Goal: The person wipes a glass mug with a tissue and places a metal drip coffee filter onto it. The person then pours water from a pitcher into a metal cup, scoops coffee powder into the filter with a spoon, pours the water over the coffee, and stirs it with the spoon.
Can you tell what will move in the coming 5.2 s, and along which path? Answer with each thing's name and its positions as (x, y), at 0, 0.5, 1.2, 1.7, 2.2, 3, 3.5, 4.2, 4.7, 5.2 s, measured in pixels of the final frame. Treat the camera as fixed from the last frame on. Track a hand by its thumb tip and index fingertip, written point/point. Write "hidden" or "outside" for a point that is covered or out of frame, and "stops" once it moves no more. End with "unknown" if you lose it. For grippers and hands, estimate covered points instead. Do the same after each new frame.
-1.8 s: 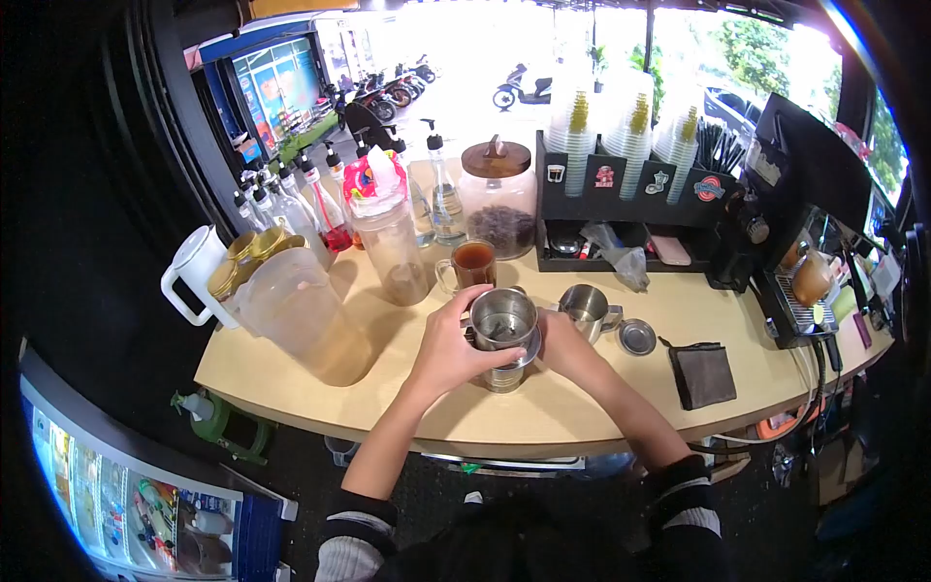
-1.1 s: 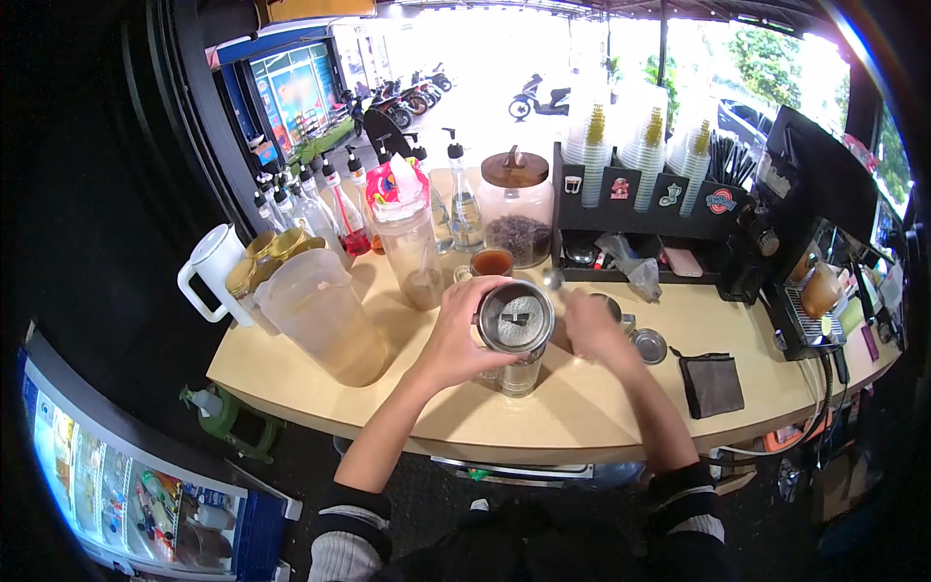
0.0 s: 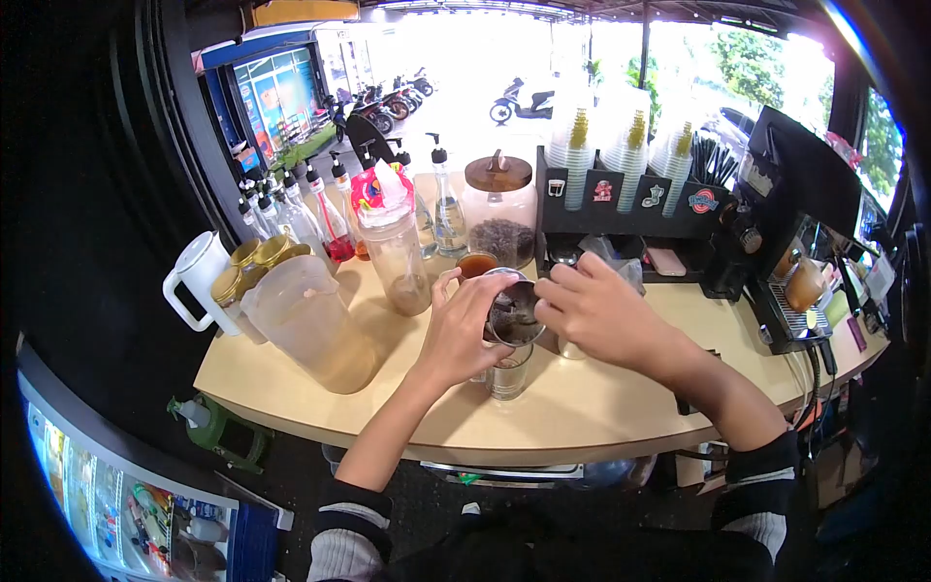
metal drip coffee filter: (514, 311) (511, 307) (513, 315) (512, 318) (501, 309) (496, 302) (502, 307) (502, 307) (507, 320) (504, 319)
metal spoon: (528, 314) (520, 312) (527, 310) (520, 318) (515, 307) (507, 310) (550, 283) (557, 368) (562, 375) (562, 375)
small steel pitcher cup: (570, 349) (570, 349) (570, 349) (570, 349) (570, 349) (570, 349) (570, 349) (570, 349) (570, 349) (583, 325)
left hand: (509, 345)/(514, 281) (508, 343)/(511, 276) (500, 348)/(519, 280) (500, 347)/(512, 278) (511, 343)/(488, 273) (516, 336)/(471, 277) (506, 338)/(483, 266) (515, 339)/(474, 258) (519, 354)/(480, 272) (514, 356)/(490, 274)
right hand: (559, 320)/(559, 315) (555, 328)/(553, 321) (559, 311)/(559, 309) (549, 310)/(550, 302) (548, 322)/(534, 314) (529, 322)/(525, 310) (588, 283)/(589, 277) (576, 373)/(578, 372) (589, 350)/(592, 340) (610, 316)/(607, 328)

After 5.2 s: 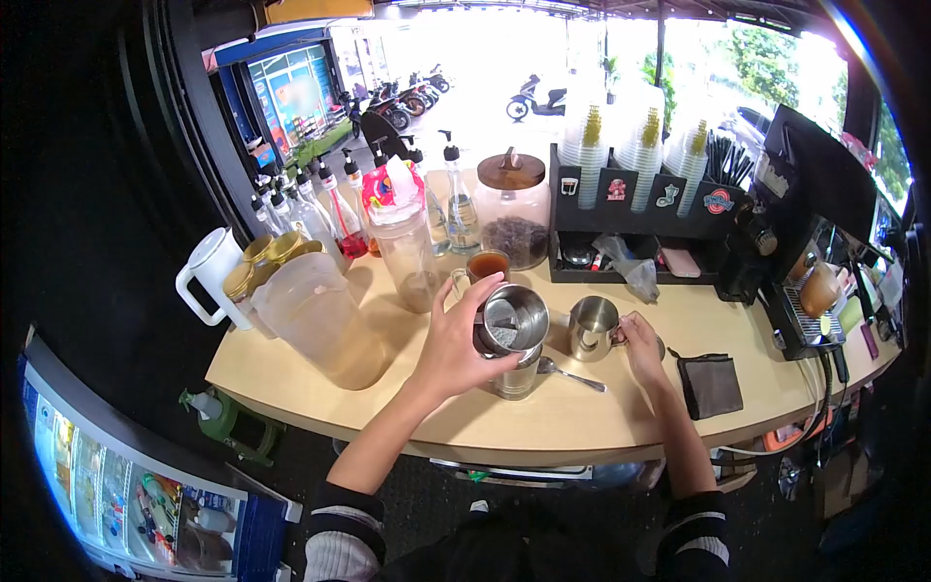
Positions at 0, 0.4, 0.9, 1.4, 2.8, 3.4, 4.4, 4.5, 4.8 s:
small steel pitcher cup: (592, 327) (598, 312) (581, 292) (570, 287) (579, 338) (591, 318) stops
pink tissue pack: (393, 188) (393, 188) (393, 188) (393, 188) (393, 188) (393, 188) (403, 176) (414, 167) (508, 180)
left hand: (521, 357)/(498, 274) (518, 356)/(510, 260) (515, 356)/(516, 258) (511, 358)/(510, 259) (518, 341)/(476, 246) (526, 353)/(486, 266) (405, 204)/(404, 197) (418, 202)/(417, 195) (515, 231)/(516, 217)
right hand: (622, 317)/(619, 330) (632, 287)/(633, 297) (612, 263)/(629, 269) (596, 260)/(619, 267) (603, 311)/(611, 321) (617, 301)/(621, 314) (618, 290)/(629, 268) (605, 279)/(614, 256) (547, 202)/(540, 198)

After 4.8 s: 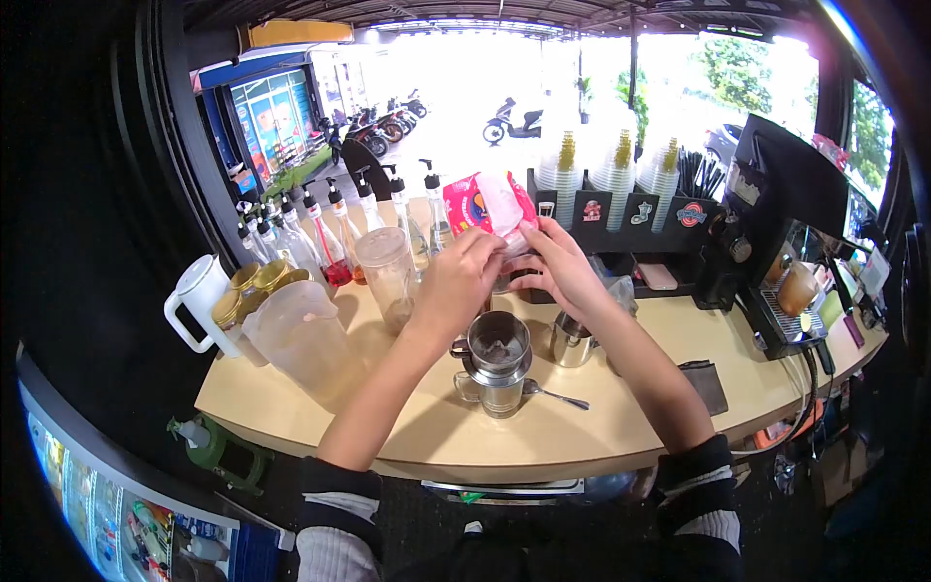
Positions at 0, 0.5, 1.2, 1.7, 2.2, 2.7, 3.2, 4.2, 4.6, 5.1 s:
pink tissue pack: (489, 208) (589, 236) (674, 317) (663, 306) stops
clear plastic coffee powder jar: (390, 279) (390, 279) (390, 279) (390, 279) (372, 274) (317, 392) (301, 398) (317, 405) (259, 434) (279, 419)
translucent plastic jar lid: (381, 247) (381, 247) (381, 247) (381, 247) (379, 254) (377, 346) (366, 367) (375, 370) (400, 323) (411, 318)
left hand: (497, 256)/(497, 243) (433, 317)/(428, 299) (448, 334)/(442, 316) (422, 323)/(403, 309) (415, 292)/(363, 272) (428, 383)/(361, 340) (416, 391)/(368, 337) (420, 393)/(381, 331) (396, 427)/(341, 361) (404, 420)/(356, 366)
right hand: (526, 227)/(519, 224) (618, 242)/(615, 234) (684, 323)/(693, 301) (655, 330)/(669, 298) (557, 309)/(560, 275) (354, 355)/(412, 304) (392, 391)/(355, 342) (413, 395)/(359, 352) (406, 349)/(409, 283) (400, 342)/(422, 306)

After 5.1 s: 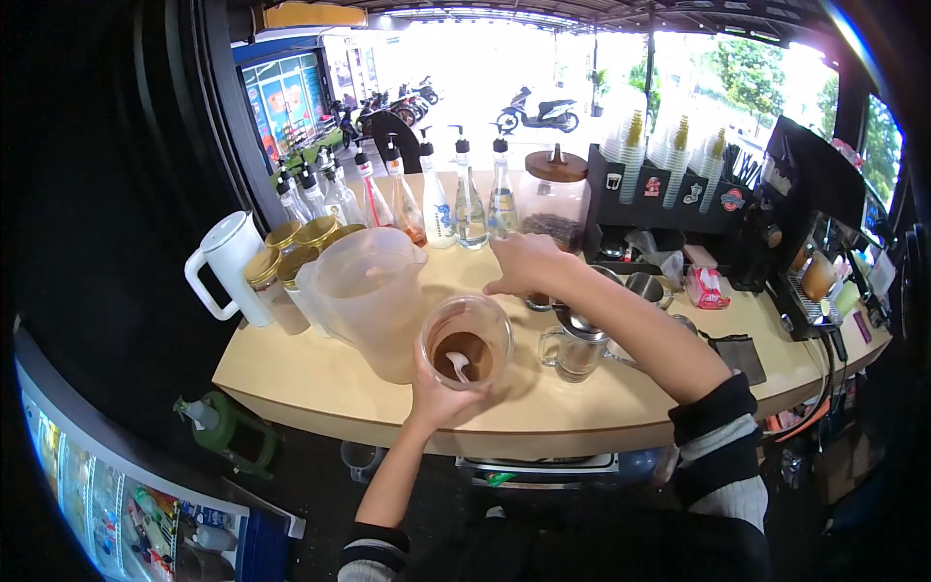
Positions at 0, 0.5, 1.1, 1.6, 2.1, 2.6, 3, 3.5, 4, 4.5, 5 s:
clear plastic coffee powder jar: (465, 343) (488, 316) (480, 321) (479, 321) (479, 321) (480, 316) (498, 300) (517, 297) (486, 302) (472, 309) (473, 308)
white plastic spoon: (460, 367) (460, 367) hidden hidden hidden (482, 327) (520, 299) (557, 289) (628, 275) (656, 281) (644, 273)
left hand: (492, 381)/(439, 321) (517, 337)/(463, 282) (514, 344)/(459, 293) (510, 341)/(454, 293) (510, 341)/(453, 293) (513, 335)/(455, 288) (519, 339)/(458, 280) (534, 342)/(471, 279) (517, 342)/(448, 298) (507, 354)/(450, 326) (506, 354)/(454, 324)
right hand: (487, 296)/(507, 262) (508, 319)/(510, 320) (483, 343)/(480, 327) (484, 340)/(472, 320) (485, 343)/(477, 329) (509, 332)/(508, 322) (553, 289)/(548, 287) (587, 282)/(580, 280) (664, 278)/(656, 275) (680, 294)/(672, 279) (671, 285)/(663, 272)

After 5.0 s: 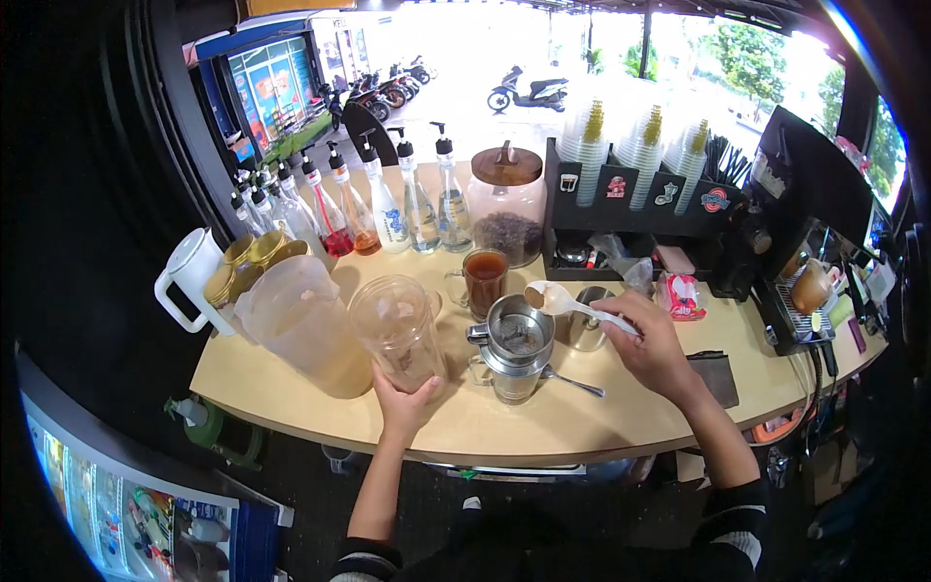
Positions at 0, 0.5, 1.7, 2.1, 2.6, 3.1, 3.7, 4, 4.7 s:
clear plastic coffee powder jar: (399, 333) (398, 332) (397, 332) (398, 332) (399, 332) (403, 326) (401, 314) stops
white plastic spoon: (576, 307) (568, 305) (559, 333) (559, 328) (552, 317) (407, 294) (409, 319) stops
left hand: (437, 377)/(387, 345) (438, 376)/(389, 342) (439, 377)/(387, 341) (438, 377)/(386, 343) (438, 376)/(380, 346) (438, 374)/(384, 340) (450, 395)/(415, 368) (511, 373)/(465, 306) (528, 377)/(499, 329)
right hand: (606, 324)/(599, 307) (596, 323)/(587, 304) (598, 352)/(583, 332) (601, 356)/(582, 334) (597, 345)/(579, 327) (436, 289)/(406, 281) (624, 316)/(624, 303) (626, 317)/(624, 309) (624, 321)/(623, 330)

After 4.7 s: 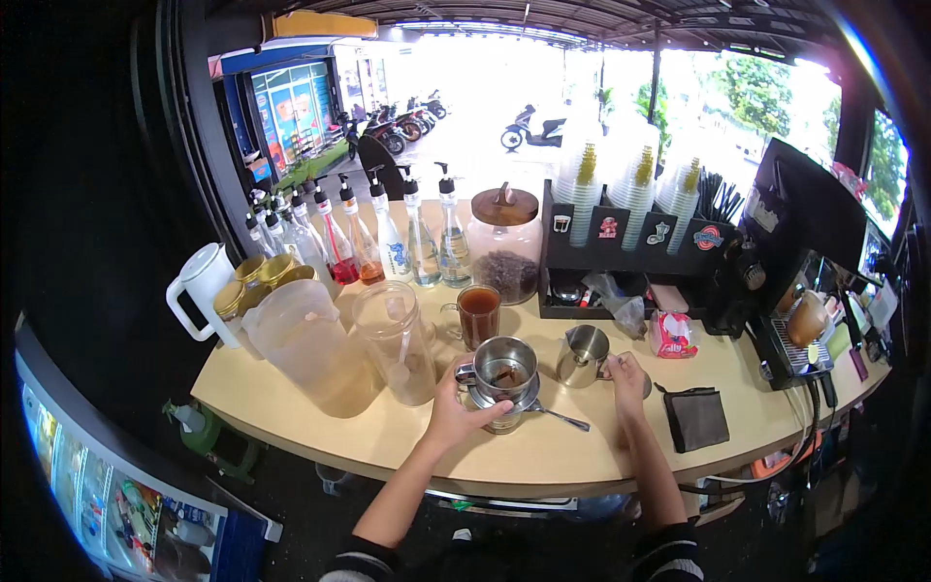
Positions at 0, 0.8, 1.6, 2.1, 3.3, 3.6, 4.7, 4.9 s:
small steel pitcher cup: (582, 355) (577, 346) (546, 329) (535, 327) (544, 307) (553, 309) (559, 361) (559, 361)
right hand: (612, 357)/(611, 366) (616, 316)/(624, 324) (580, 303)/(595, 302) (566, 298)/(588, 299) (574, 276)/(591, 279) (583, 278)/(600, 281) (600, 366)/(604, 362) (561, 424)/(566, 415)

